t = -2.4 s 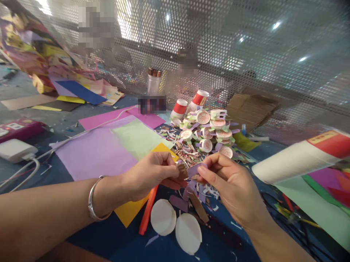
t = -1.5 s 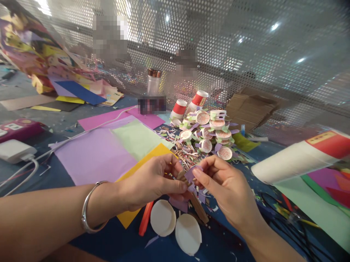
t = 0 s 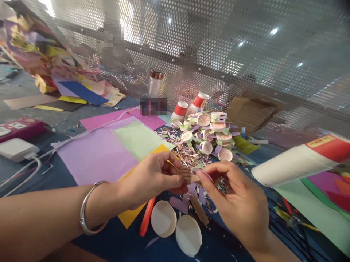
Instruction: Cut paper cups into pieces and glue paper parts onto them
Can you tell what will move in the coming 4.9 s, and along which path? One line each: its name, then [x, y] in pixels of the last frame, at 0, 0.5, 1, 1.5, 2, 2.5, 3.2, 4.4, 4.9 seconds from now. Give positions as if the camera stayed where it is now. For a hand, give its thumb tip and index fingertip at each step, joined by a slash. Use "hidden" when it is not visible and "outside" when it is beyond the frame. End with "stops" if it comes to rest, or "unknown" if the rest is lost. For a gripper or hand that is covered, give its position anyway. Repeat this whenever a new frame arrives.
small brown cardboard piece: [186, 174] [186, 184] [188, 191] [185, 191] [182, 191] [183, 177] hidden hidden hidden
purple paper strip: [201, 173] [197, 177] [198, 177] [198, 181] [192, 180] [185, 162] hidden [164, 157] [165, 159]
left hand: [191, 180]/[182, 170] [185, 190]/[188, 185] [194, 188]/[188, 189] [194, 189]/[188, 195] [188, 186]/[184, 187] [191, 171]/[181, 172] [187, 164]/[177, 159] [185, 164]/[178, 154] [185, 167]/[179, 158]
right hand: [201, 173]/[204, 176] [191, 176]/[197, 179] [189, 180]/[194, 181] [188, 184]/[192, 182] [197, 169]/[196, 172] [188, 180]/[188, 182] [185, 186]/[186, 186] [200, 182]/[194, 185] [202, 191]/[200, 189]

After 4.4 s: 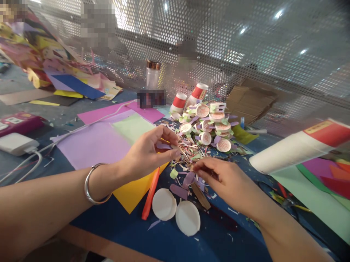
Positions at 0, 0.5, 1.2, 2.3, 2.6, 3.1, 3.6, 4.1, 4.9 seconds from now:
purple paper strip: [163, 146] [164, 148] [166, 152] [167, 147] [165, 148] [166, 151] [167, 153] stops
blue hot glue gun: hidden hidden hidden [245, 184] [248, 172] [237, 180] [234, 184] stops
left hand: [183, 152]/[176, 143] [183, 155]/[178, 147] [183, 160]/[179, 152] [182, 153]/[175, 149] [182, 153]/[174, 149] [182, 157]/[177, 153] [184, 160]/[179, 155] stops
right hand: [199, 170]/[193, 173] [201, 179]/[199, 177] [194, 175]/[188, 172] [252, 190]/[244, 181] [247, 177]/[245, 168] [225, 187]/[227, 189] [222, 190]/[226, 192] [224, 192]/[226, 193] [225, 192]/[229, 196]

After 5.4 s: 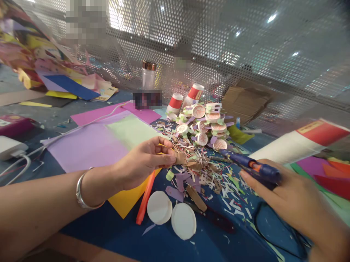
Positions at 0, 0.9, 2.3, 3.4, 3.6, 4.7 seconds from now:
purple paper strip: [179, 182] [179, 182] [198, 166] [189, 162] stops
blue hot glue gun: [249, 164] [238, 184] hidden [252, 197] stops
left hand: [179, 157]/[170, 149] [178, 160]/[172, 152] [180, 167]/[176, 159] [189, 174]/[181, 167] [190, 173]/[180, 167] [189, 169]/[180, 167]
right hand: [243, 174]/[248, 173] [248, 188]/[241, 174] [201, 168]/[201, 170] [188, 163]/[191, 171] [188, 163]/[191, 172] [187, 165]/[189, 173]

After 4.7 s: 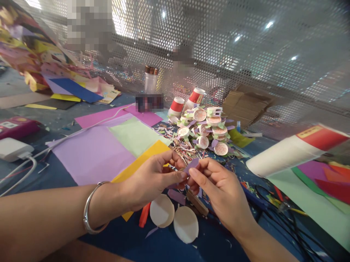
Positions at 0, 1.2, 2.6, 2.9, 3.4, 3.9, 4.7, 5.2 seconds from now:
small brown cardboard piece: hidden [185, 163] [188, 167] [209, 152] [212, 153] [205, 156] [208, 157] [192, 167]
purple paper strip: hidden [171, 156] [174, 160] [197, 143] [200, 144] [194, 148] [196, 148] [180, 162]
purple paper strip: [191, 167] [198, 170] [200, 175] [220, 164] [222, 164] [216, 167] [218, 169] [204, 174]
white paper cup bottom: [186, 224] [186, 224] [186, 224] [186, 224] [186, 224] [187, 226] [189, 169] [187, 165]
left hand: [191, 173]/[183, 171] [184, 172]/[183, 148] [184, 175]/[190, 149] [175, 159]/[175, 150] [188, 215]/[183, 208] [194, 218]/[194, 209] [186, 159]/[186, 161] [178, 146]/[189, 153]
right hand: [190, 168]/[191, 176] [206, 169]/[203, 170] [195, 178]/[196, 171] [213, 166]/[214, 161] [215, 165]/[216, 162] [210, 167]/[212, 165] [212, 169]/[213, 164] [200, 176]/[199, 171]

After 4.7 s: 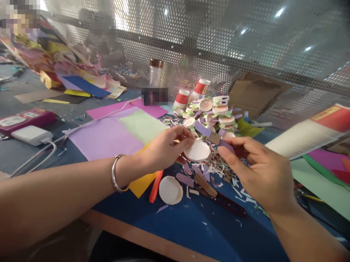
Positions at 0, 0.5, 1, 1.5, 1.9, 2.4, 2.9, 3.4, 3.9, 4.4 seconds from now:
small brown cardboard piece: [215, 138] [199, 150] [197, 154] [194, 151] [194, 150] [192, 150] [185, 140] stops
purple paper strip: [203, 130] [187, 145] [184, 151] [183, 146] [183, 146] hidden hidden hidden hidden [174, 138]
purple paper strip: [226, 146] [212, 155] [209, 157] [204, 154] [204, 154] [204, 153] [195, 141] [194, 143] [191, 140] [194, 142]
white paper cup bottom: [197, 151] [194, 147] [193, 150] [193, 150] [194, 151] [193, 152] [185, 141] stops
white paper cup bottom: [171, 190] [171, 190] [171, 190] [171, 190] [171, 190] [171, 190] [170, 190] [182, 181] [179, 179] [177, 183]
left hand: [194, 141]/[193, 143] [185, 130]/[196, 136] [193, 129]/[198, 142] [193, 156]/[196, 141] [192, 152]/[194, 143] [190, 148]/[191, 142] [183, 139]/[183, 132] [183, 140]/[186, 133] [181, 138]/[184, 131] [185, 151]/[187, 132]
right hand: [220, 149]/[221, 145] [208, 158]/[206, 153] [204, 160]/[203, 153] [207, 153]/[205, 149] [206, 154]/[205, 149] [210, 153]/[209, 148] [177, 205]/[176, 210] [187, 169]/[188, 176] [175, 185]/[176, 168] [179, 190]/[173, 170]

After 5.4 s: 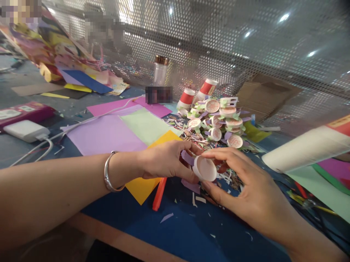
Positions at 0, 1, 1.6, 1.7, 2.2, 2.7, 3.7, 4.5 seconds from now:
white paper cup bottom: [205, 168] [204, 167] [200, 159] [201, 159] [200, 160] [202, 159] [205, 157] [206, 157]
left hand: [202, 185]/[206, 162] [202, 185]/[203, 160] [198, 172]/[202, 153] [197, 170]/[202, 153] [197, 172]/[204, 161] [204, 170]/[211, 155] [209, 171]/[211, 166] [211, 171]/[207, 165]
right hand: [208, 175]/[202, 158] [209, 175]/[203, 157] [212, 167]/[208, 156] [214, 165]/[210, 157] [214, 165]/[209, 161] [216, 165]/[211, 161] [215, 163]/[219, 161] [217, 166]/[219, 164]

